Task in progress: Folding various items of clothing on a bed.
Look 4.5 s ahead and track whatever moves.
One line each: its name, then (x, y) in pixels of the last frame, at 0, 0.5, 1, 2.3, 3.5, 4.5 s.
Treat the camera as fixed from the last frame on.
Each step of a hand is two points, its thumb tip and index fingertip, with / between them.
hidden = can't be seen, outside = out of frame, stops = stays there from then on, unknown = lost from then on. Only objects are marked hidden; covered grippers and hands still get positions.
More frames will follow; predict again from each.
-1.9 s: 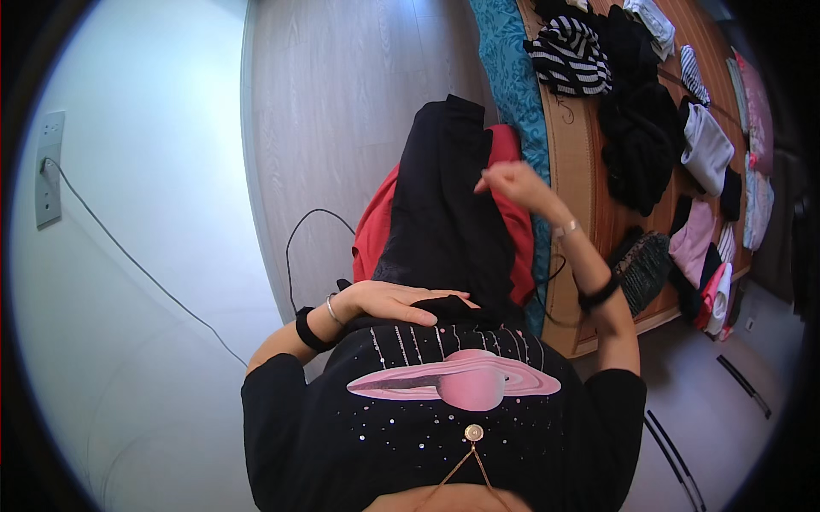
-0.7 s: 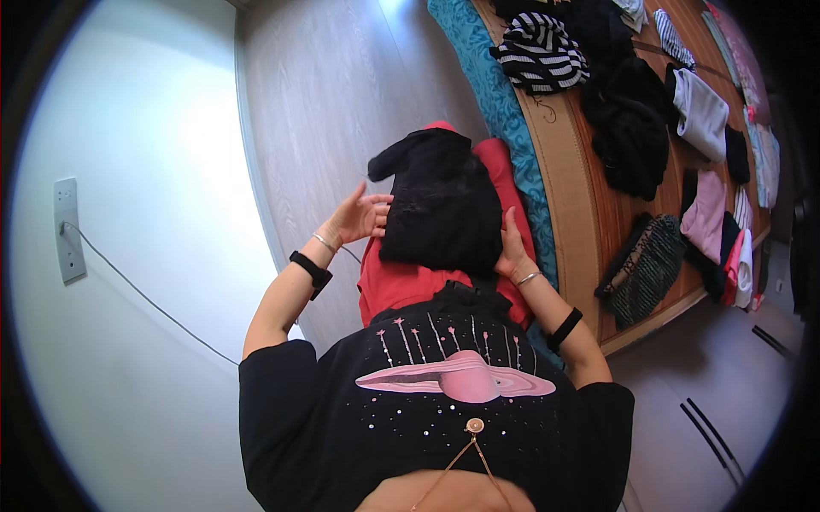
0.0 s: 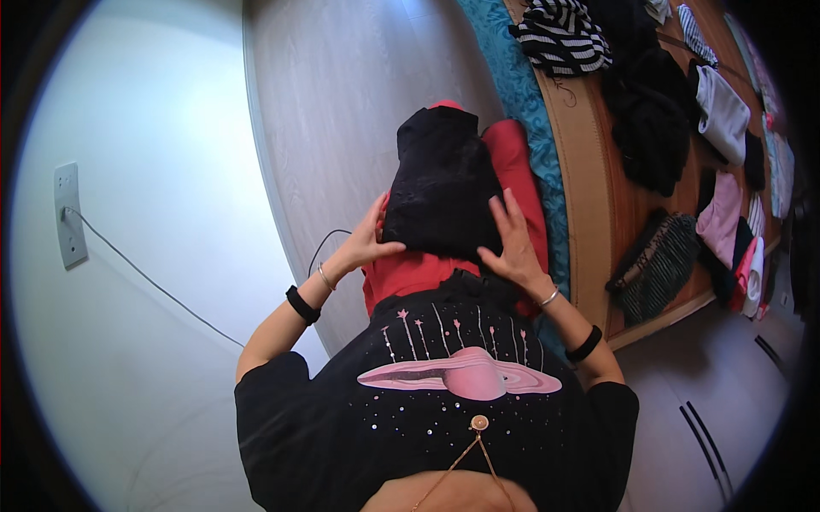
black garment: (442, 189) (446, 177) (460, 77) (444, 236) (439, 201) (430, 184)
left hand: (401, 239)/(392, 197) (393, 222)/(404, 204) (350, 115)/(362, 100) (390, 145)/(395, 166) (381, 183)/(416, 192) (385, 180)/(402, 183)
right hand: (484, 245)/(496, 195) (491, 237)/(483, 210) (561, 133)/(551, 98) (515, 299)/(504, 287) (500, 182)/(486, 174) (444, 220)/(432, 189)

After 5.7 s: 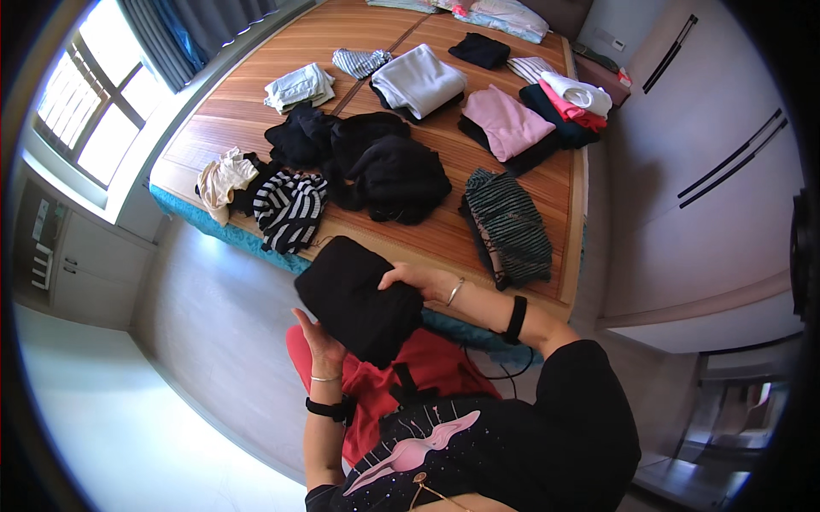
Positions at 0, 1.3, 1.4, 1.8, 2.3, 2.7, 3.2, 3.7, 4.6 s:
black garment: (357, 300) (493, 139) (501, 107) (520, 115) (498, 115) (510, 113) stops
black long-sleeved top with lace trim: (381, 161) (381, 161) (381, 161) (381, 161) (381, 161) (381, 161) (383, 159) (387, 143) (356, 285)
left hand: (299, 301)/(326, 281) (416, 283)/(397, 234) (414, 287)/(393, 235) (417, 286)/(395, 236) (412, 293)/(393, 247) (419, 284)/(402, 233) (422, 284)/(405, 230) (419, 270)/(407, 230) (374, 268)/(355, 242)
right hand: (382, 285)/(365, 277) (513, 125)/(504, 109) (526, 95)/(518, 85) (535, 123)/(540, 121) (506, 124)/(517, 101) (506, 147)/(511, 121) (404, 158)/(394, 132) (418, 118)/(417, 111) (393, 294)/(367, 258)

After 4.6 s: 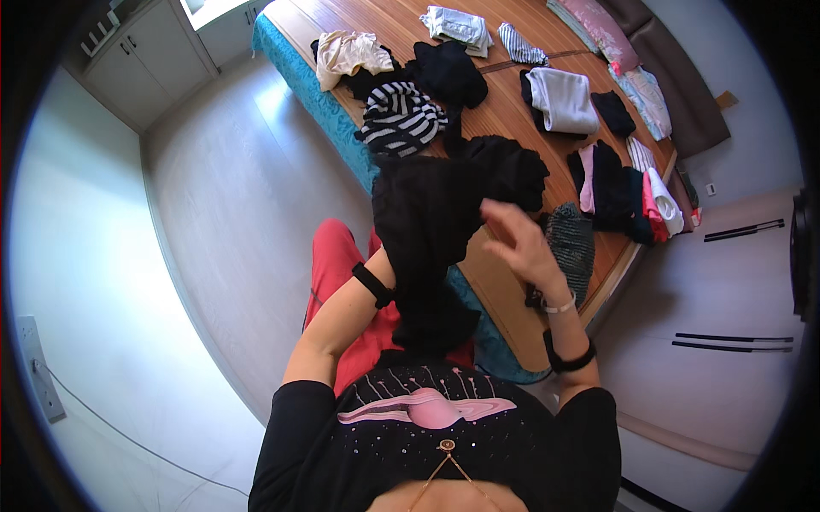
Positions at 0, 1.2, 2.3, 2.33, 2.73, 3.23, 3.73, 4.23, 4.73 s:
black long-sleeved top with lace trim: (427, 224) (437, 179) (371, 305) (371, 309) (375, 321) (375, 326) (378, 323) (373, 288) (320, 213)
left hand: (465, 222)/(459, 189) (283, 106)/(285, 95) (307, 384)/(329, 376) (314, 393)/(336, 385) (344, 397)/(350, 373) (349, 419)/(362, 417) (352, 411)/(353, 399) (315, 334)/(313, 339) (245, 150)/(283, 127)
right hand: (481, 254)/(480, 212) (606, 111)/(604, 103) (487, 333)/(490, 334) (486, 342)/(490, 342) (479, 366)/(454, 365) (481, 367)/(460, 371) (498, 341)/(480, 335) (461, 269)/(458, 268) (277, 140)/(306, 154)

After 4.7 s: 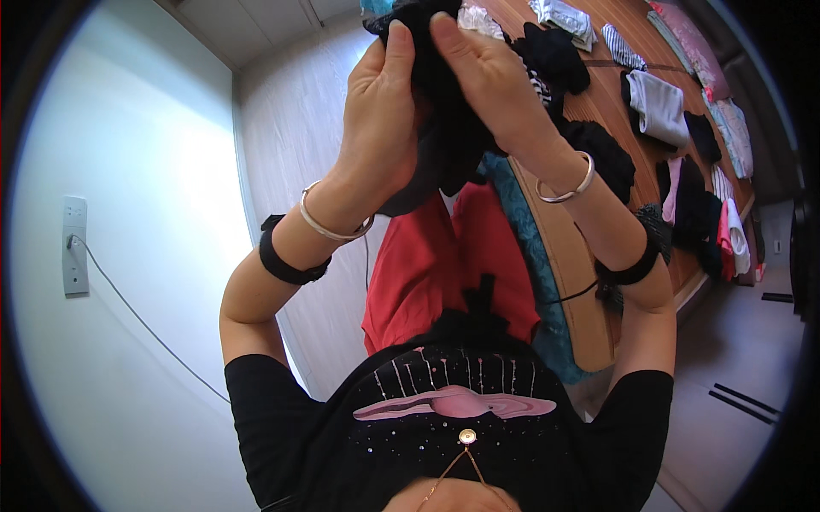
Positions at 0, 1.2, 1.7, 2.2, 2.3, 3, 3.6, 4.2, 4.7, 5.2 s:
black long-sleeved top with lace trim: (438, 122) (479, 109) (442, 112) (362, 84) (354, 91) (295, 129) (360, 40) (372, 91) (366, 63) (417, 35)
left hand: (396, 27)/(427, 27) (383, 41)/outside outside outside outside unknown
right hand: (431, 22)/(442, 58) (497, 2)/outside (527, 39)/outside (415, 216)/(426, 190) (408, 238)/(418, 210) (441, 226)/(443, 214) (509, 140)/(507, 119) (476, 215)/(454, 200) (508, 167)/(519, 169) (672, 94)/(681, 73)

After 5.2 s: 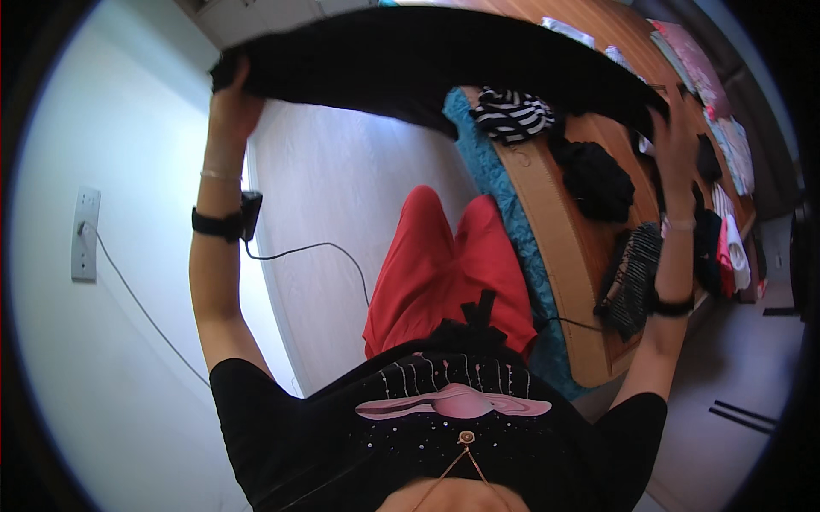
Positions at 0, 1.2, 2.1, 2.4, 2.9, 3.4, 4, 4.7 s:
black long-sleeved top with lace trim: (416, 61) (421, 280) (417, 282) (414, 270) (417, 266) (420, 282) (427, 282) (419, 280)
left hand: (240, 56)/(250, 40) (405, 335)/(407, 324) (361, 308)/(372, 310) (375, 204)/(383, 227) (419, 176)/(414, 169) (436, 253)/(431, 231) (456, 325)/(466, 321) (436, 331)/(444, 295)
right hand: (656, 105)/(663, 84) (619, 314)/(613, 308) (421, 348)/(403, 345) (419, 353)/(403, 354) (421, 350)/(404, 351) (422, 350)/(404, 350) (537, 365)/(538, 327) (553, 197)/(546, 191)

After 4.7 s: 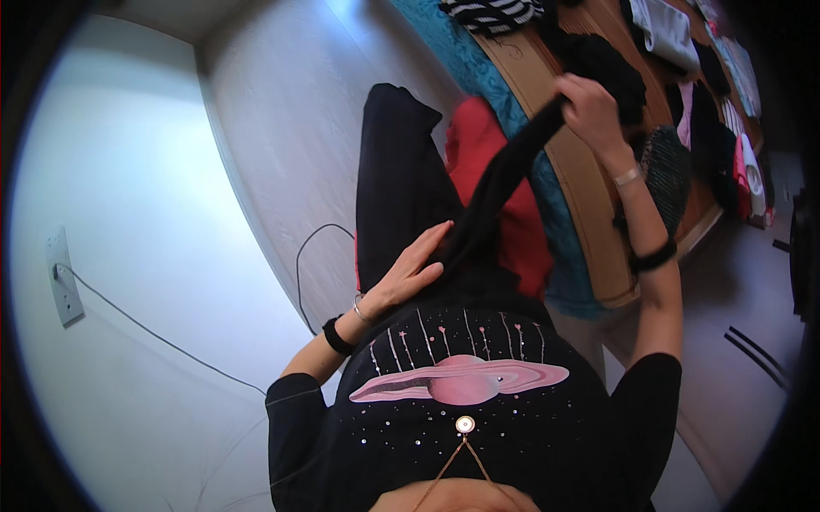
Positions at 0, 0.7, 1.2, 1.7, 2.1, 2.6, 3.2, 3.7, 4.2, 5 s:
black long-sleeved top with lace trim: (413, 205) (401, 189) (401, 202) (372, 212) (342, 229) (389, 160) (398, 164) (400, 157) (533, 66) hidden
left hand: (442, 267)/(447, 219) (416, 281)/(415, 232) (372, 269)/(367, 260) (310, 264)/(317, 259) (252, 301)/(235, 275) (337, 136)/(330, 118) (372, 158)/(371, 157) (372, 155)/(377, 157) (411, 49)/(431, 63) (617, 99)/(623, 70)
right hand: (569, 94)/(560, 86) (435, 255)/(412, 216) (460, 261)/(417, 223) (415, 229)/(386, 204) (371, 284)/(344, 264) (414, 182)/(405, 177) (426, 172)/(436, 179) (413, 164)/(410, 150) (556, 67)/(540, 49) unknown

